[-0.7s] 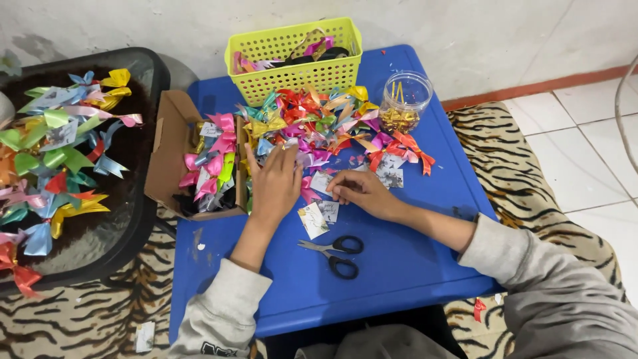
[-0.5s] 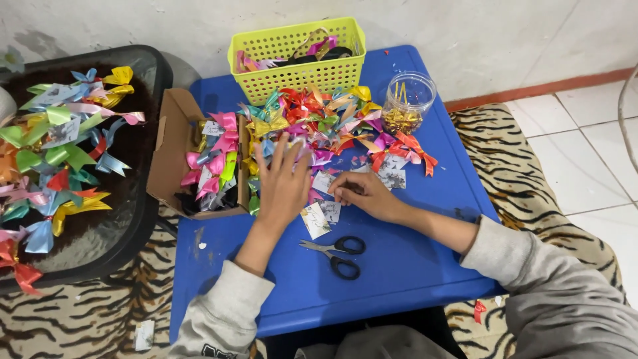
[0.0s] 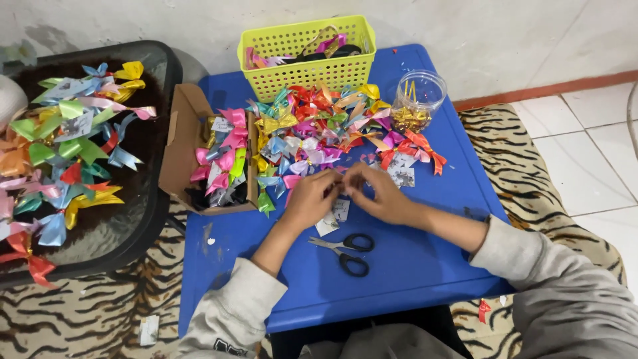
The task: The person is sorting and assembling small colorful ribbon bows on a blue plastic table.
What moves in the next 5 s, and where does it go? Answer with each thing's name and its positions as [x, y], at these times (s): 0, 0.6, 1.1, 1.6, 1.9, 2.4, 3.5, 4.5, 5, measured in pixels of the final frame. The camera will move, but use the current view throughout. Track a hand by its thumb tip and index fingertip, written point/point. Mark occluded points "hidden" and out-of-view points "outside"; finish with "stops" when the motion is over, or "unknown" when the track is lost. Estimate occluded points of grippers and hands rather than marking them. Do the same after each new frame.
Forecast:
white satin ribbon strip: hidden hidden hidden hidden hidden hidden [312, 48] [315, 195] [343, 204]
left hand: [339, 189]/[345, 183] [337, 191]/[344, 187] [337, 193]/[344, 188] [337, 191]/[344, 188] [337, 193]/[345, 188] [337, 193]/[345, 190] [337, 180]/[342, 169] [285, 147]/[292, 141] [325, 165]/[338, 171]
right hand: [346, 190]/[343, 181] [334, 76]/[332, 61] [335, 90]/[336, 72] [342, 88]/[337, 69] [342, 91]/[349, 80] [323, 77]/[335, 75] [317, 33]/[313, 29] [346, 225]/[343, 228] [348, 203]/[349, 199]

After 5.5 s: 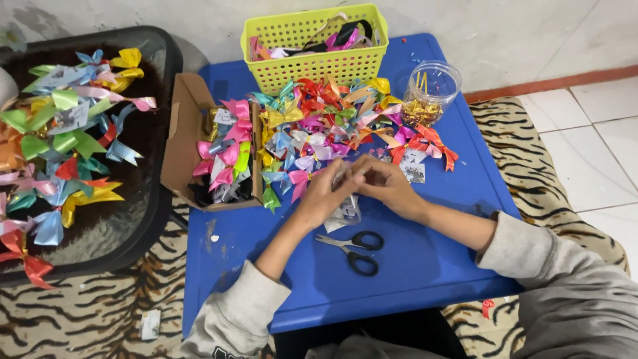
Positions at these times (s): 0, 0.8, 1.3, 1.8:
white satin ribbon strip: [348, 193] [350, 185] [348, 185] [351, 180]
left hand: [361, 181]/[353, 181] [351, 194]/[364, 185] [358, 198]/[365, 205] [353, 184]/[353, 177]
right hand: [348, 184]/[351, 180] [355, 183]/[361, 179] [354, 183]/[356, 179] [357, 172]/[360, 170]

